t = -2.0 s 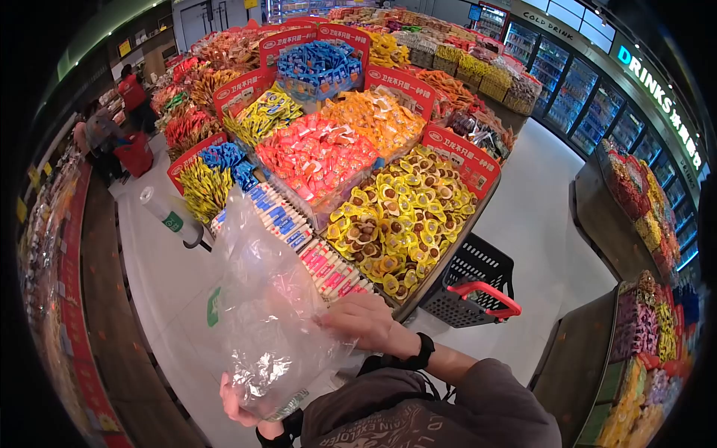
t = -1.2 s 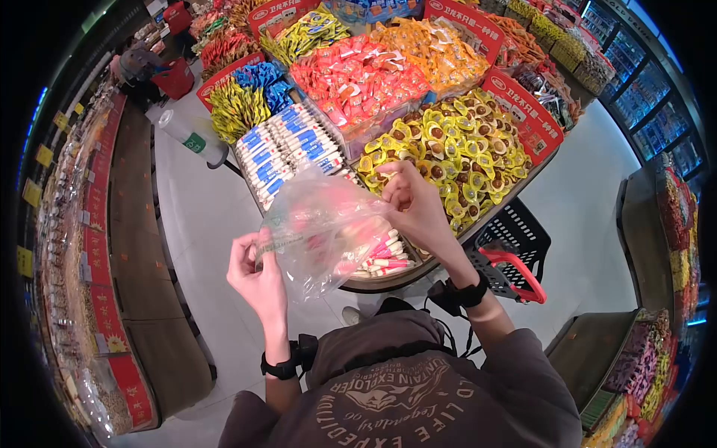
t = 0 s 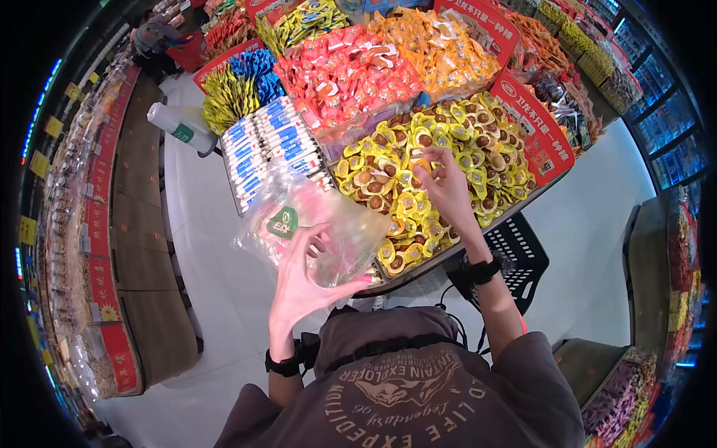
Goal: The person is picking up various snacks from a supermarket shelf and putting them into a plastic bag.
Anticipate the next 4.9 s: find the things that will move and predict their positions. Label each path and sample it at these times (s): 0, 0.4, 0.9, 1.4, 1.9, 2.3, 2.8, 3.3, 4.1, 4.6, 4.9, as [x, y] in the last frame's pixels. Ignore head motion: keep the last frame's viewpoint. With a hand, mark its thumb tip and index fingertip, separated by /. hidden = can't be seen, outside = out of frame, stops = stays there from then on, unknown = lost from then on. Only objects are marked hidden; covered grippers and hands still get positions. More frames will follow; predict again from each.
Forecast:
yellow-wrapped braised egg snack: [422, 164] [407, 178] [381, 221] [378, 213] [391, 219] [403, 228] [410, 227] [403, 231] [367, 233] [375, 228] [382, 228]
left hand: [354, 272]/[329, 226] [333, 236]/[322, 206] [375, 231]/[373, 208] [369, 232]/[379, 220] [386, 233]/[375, 209] [394, 244]/[385, 221] [411, 256]/[394, 220] [400, 247]/[391, 219] [355, 248]/[366, 214] [343, 226]/[378, 214] [348, 223]/[382, 214]
right hand: [418, 167]/[426, 149] [406, 185]/[413, 159] [388, 224]/[381, 182] [387, 222]/[380, 202] [406, 229]/[397, 204] [415, 229]/[412, 199] [428, 227]/[434, 197] [421, 234]/[432, 218] [394, 269]/[385, 255] [399, 273]/[392, 264] [402, 271]/[396, 265]

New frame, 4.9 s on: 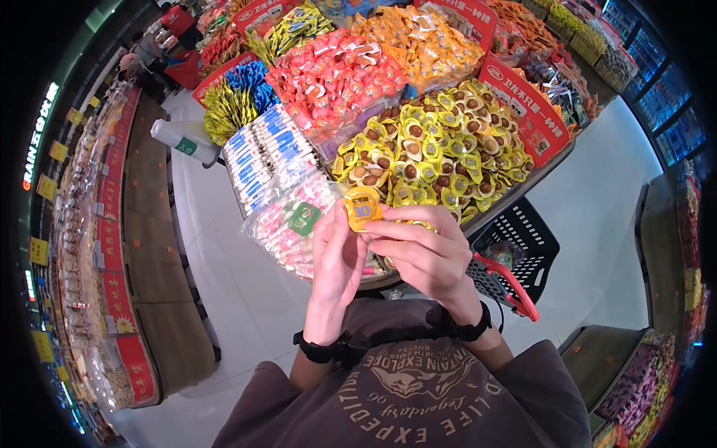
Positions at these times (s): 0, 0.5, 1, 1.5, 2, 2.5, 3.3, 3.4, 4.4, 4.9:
yellow-wrapped braised egg snack: [363, 208] [360, 204] [365, 211] [366, 211] [369, 207] [375, 199] [387, 215] stops
left hand: [330, 206]/[364, 196] [370, 213]/[353, 184] [371, 226]/[350, 192] [369, 223]/[354, 194] [371, 224]/[356, 199] [373, 222]/[366, 198] [396, 237]/[379, 220] [397, 243]/[378, 229] [393, 243]/[379, 234] [392, 238]/[381, 230]
right hand: [386, 250]/[376, 241] [378, 237]/[382, 204] [374, 216]/[377, 188] [376, 220]/[377, 190] [378, 216]/[386, 187] [378, 212]/[382, 188] [398, 204]/[384, 195] [400, 202]/[384, 195] [396, 205]/[391, 198] [400, 200]/[395, 191]

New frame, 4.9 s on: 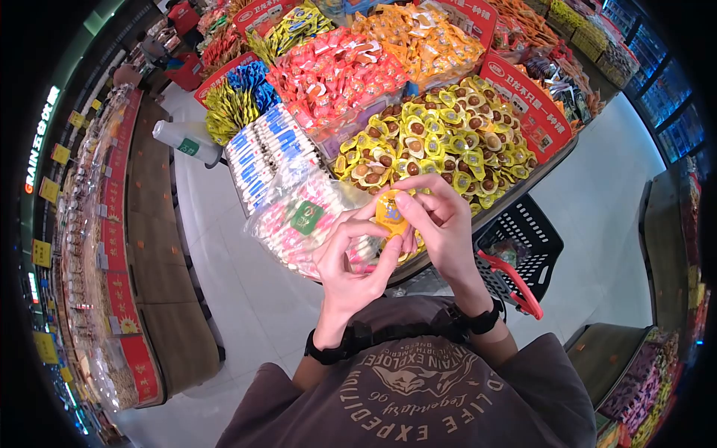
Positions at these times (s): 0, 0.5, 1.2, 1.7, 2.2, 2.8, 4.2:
clear plastic bag with green logo: [307, 221] [307, 221] [307, 221] [307, 221] [307, 221] [307, 221] [348, 233]
yellow-wrapped braised egg snack: [392, 212] [403, 208] [399, 211] [390, 209] [371, 200] [392, 204] [356, 218]
left hand: [393, 235]/[381, 227] [406, 234]/[393, 220] [400, 232]/[392, 221] [396, 236]/[381, 214] [350, 207]/[361, 201] [362, 206]/[380, 214] [367, 237]/[368, 226]
right hand: [400, 196]/[396, 187] [420, 188]/[408, 184] [418, 191]/[404, 187] [409, 190]/[396, 191] [388, 211]/[386, 188] [392, 204]/[397, 176] [353, 231]/[346, 219]

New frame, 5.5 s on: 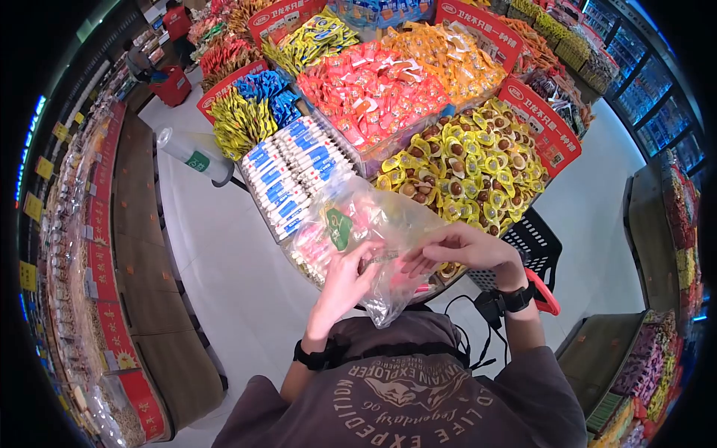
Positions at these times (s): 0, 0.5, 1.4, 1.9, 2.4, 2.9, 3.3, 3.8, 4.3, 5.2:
small red snack packet with white back: hidden hidden [416, 99] [371, 210] [361, 222] [368, 218] [407, 203] [456, 187] [472, 179] [462, 193]
left hand: [372, 258]/[375, 240] [377, 271]/[379, 253] [367, 271]/[366, 258] [355, 233]/[366, 223] [371, 249]/[367, 226] [371, 229]/[373, 220] [407, 226]/[400, 194] [447, 215]/[445, 193] [467, 203]/[462, 183] [449, 206]/[441, 193]
right hand: [420, 267]/[403, 267] [416, 159]/[412, 153] [415, 86]/[416, 91] [391, 189]/[391, 196] [377, 204]/[377, 210] [389, 205]/[387, 192] [419, 222]/[411, 197] [470, 187]/[451, 180] [480, 193]/[468, 182] [481, 188]/[467, 191]

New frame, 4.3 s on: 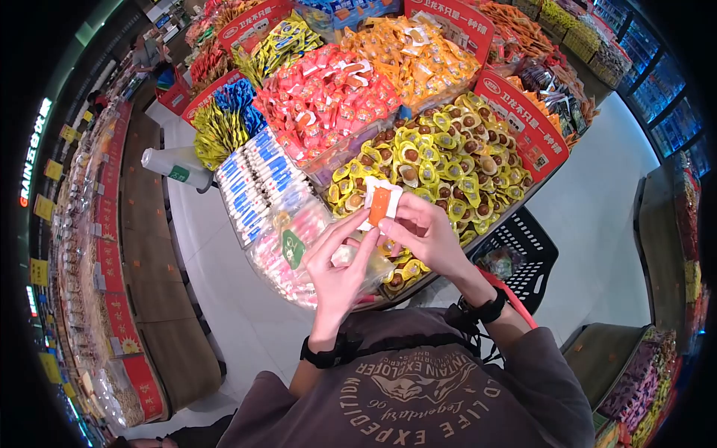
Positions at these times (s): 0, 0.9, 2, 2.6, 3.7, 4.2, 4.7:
small red snack packet with white back: [380, 205] [369, 220] [391, 226] [442, 225] [452, 238] stops
left hand: [374, 231]/[366, 210] [353, 233]/[348, 219] [370, 226]/[377, 211] [413, 221]/[415, 204] [443, 235]/[430, 205] [459, 255]/[446, 217] [452, 256]/[440, 220]
right hand: [384, 221]/[378, 207] [388, 215]/[377, 217] [410, 238]/[405, 233] [460, 232]/[465, 223] [459, 245]/[457, 230] [468, 238]/[466, 226] [468, 236]/[466, 228]

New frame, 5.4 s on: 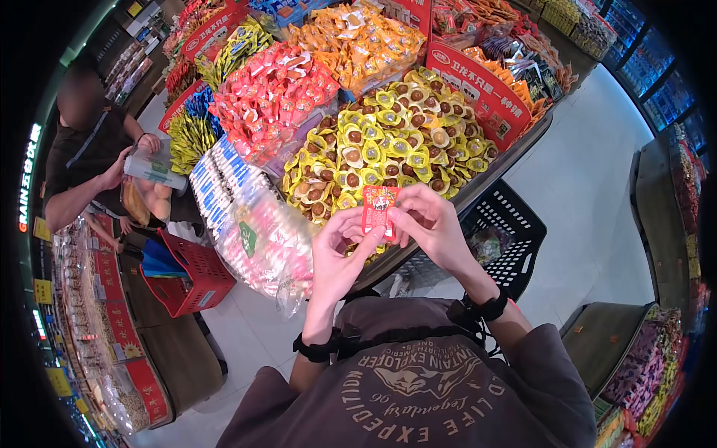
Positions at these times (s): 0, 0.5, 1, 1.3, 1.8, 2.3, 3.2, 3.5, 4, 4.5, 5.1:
small red snack packet with white back: [380, 213] [375, 201] [392, 193] [394, 192] [400, 195] [384, 211] [378, 219] [375, 215] [358, 219] [365, 228] [378, 212]
left hand: [381, 229]/[371, 207] [370, 222]/[362, 202] [387, 223]/[386, 210] [383, 220]/[385, 209] [375, 218]/[374, 206] [375, 221]/[369, 206] [368, 220]/[370, 211] [362, 216]/[368, 202] [383, 223]/[367, 195] [376, 225]/[348, 186] [368, 232]/[358, 210]
right hand: [392, 212]/[394, 201] [388, 215]/[388, 200] [399, 205]/[402, 189] [402, 201]/[404, 186] [401, 204]/[399, 183] [394, 213]/[387, 203] [390, 222]/[390, 209] [394, 224]/[396, 224] [387, 230]/[386, 220] [386, 231]/[382, 210] [378, 241]/[371, 222]

